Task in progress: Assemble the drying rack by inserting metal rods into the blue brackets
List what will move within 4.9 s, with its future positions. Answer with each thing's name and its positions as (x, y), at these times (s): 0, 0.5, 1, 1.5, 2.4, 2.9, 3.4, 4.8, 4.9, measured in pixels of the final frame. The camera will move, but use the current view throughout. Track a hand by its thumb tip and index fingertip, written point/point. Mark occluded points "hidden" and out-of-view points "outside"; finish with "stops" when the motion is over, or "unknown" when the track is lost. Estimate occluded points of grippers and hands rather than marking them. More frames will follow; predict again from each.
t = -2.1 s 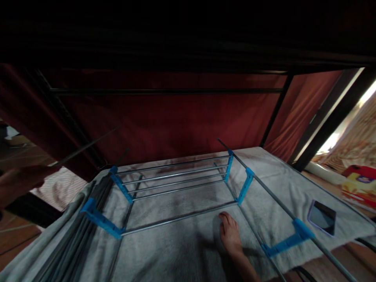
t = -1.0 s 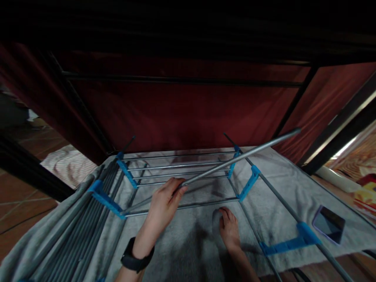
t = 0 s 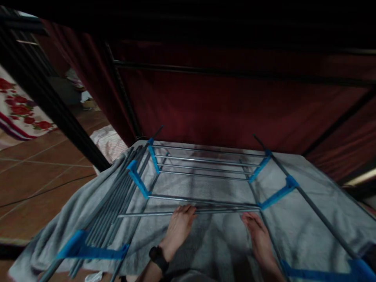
gray metal rod: (193, 212) (196, 208) (202, 203) (207, 201) (212, 192) (212, 188) (207, 192) (202, 200) (203, 200)
left hand: (194, 216)/(198, 214) (199, 212)/(201, 209) (203, 206)/(205, 204) (209, 203)/(211, 201) (213, 195)/(214, 192) (213, 191)/(214, 188) (214, 195)/(216, 193) (205, 203)/(208, 200) (205, 203)/(209, 200)
right hand: (250, 219)/(248, 217) (256, 207)/(255, 208) (266, 199)/(266, 199) (270, 192)/(269, 193) (279, 186)/(279, 187) (281, 188)/(278, 189) (289, 201)/(293, 194) (266, 207)/(270, 201) (265, 208)/(270, 201)

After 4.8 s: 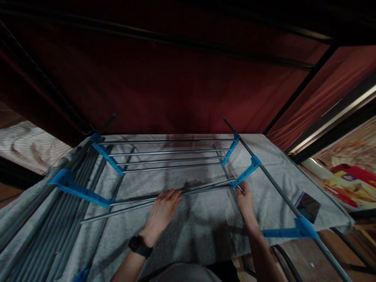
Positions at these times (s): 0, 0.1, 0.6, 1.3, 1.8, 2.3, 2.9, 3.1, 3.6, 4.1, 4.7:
left hand: (178, 198)/(182, 194) (178, 198)/(182, 194) (180, 199)/(183, 195) (180, 199)/(184, 195) (181, 197)/(184, 194) (180, 201)/(184, 198) (138, 215)/(139, 214) (132, 211)/(130, 213) (113, 208)/(109, 217) (106, 203)/(109, 209) (120, 213)/(131, 197)
right hand: (236, 187)/(238, 180) (235, 188)/(238, 181) (228, 188)/(228, 189) (227, 186)/(228, 188) (227, 186)/(228, 186) (220, 191)/(219, 189) (219, 190)/(219, 190) (219, 190)/(220, 190) (220, 189)/(220, 188) (220, 187)/(220, 186) unknown

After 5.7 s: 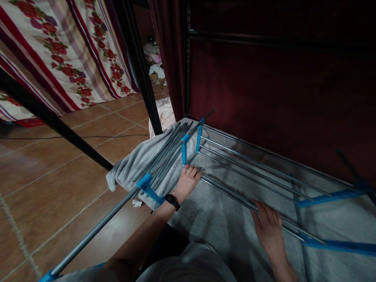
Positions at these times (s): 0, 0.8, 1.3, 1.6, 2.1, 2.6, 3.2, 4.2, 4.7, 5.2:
gray metal rod: (239, 197) (235, 193) (232, 191) (235, 192) (244, 196) (245, 197) (233, 191) (233, 192) stops
left hand: (195, 177)/(202, 173) (184, 166)/(183, 157) (181, 155)/(187, 157) (187, 157)/(187, 159) unknown
right hand: (253, 214)/(253, 203) (257, 210)/(251, 202) (257, 209)/(251, 201) (257, 207)/(250, 200) (256, 206)/(249, 197) (240, 199)/(234, 187) (221, 189)/(211, 178) (219, 187)/(213, 180) (191, 172)/(189, 163) (189, 168)/(187, 161)

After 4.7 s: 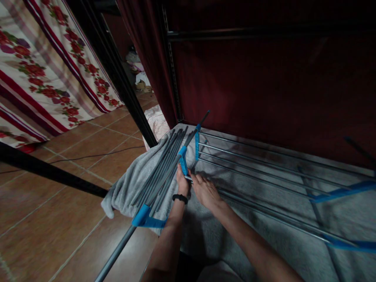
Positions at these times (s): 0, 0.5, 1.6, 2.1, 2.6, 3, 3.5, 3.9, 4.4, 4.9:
gray metal rod: (247, 202) (246, 201) (247, 200) (246, 199) (243, 196) stops
drying rack frame with blue brackets: (247, 180) (246, 180) (247, 179) (246, 179) (243, 176) stops
left hand: (178, 163)/(185, 169) (180, 164)/(186, 170) (178, 163)/(187, 170) (177, 164)/(188, 169) (178, 173)/(181, 173) (221, 199)/(222, 193) (225, 195)/(226, 192) stops
right hand: (194, 184)/(190, 174) (190, 181)/(188, 172) (191, 179)/(188, 173) (191, 179)/(188, 174) (216, 200)/(210, 189) (326, 257)/(331, 247) (332, 249)/(327, 236) stops

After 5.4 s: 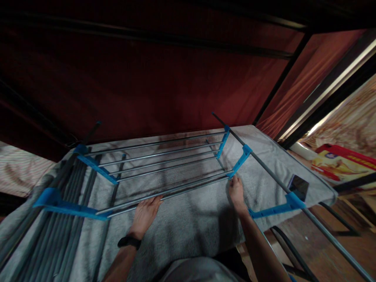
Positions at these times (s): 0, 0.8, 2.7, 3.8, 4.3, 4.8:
left hand: (160, 202)/(163, 198) (161, 201)/(164, 198) (159, 205)/(157, 203) (110, 221)/(113, 217) unknown

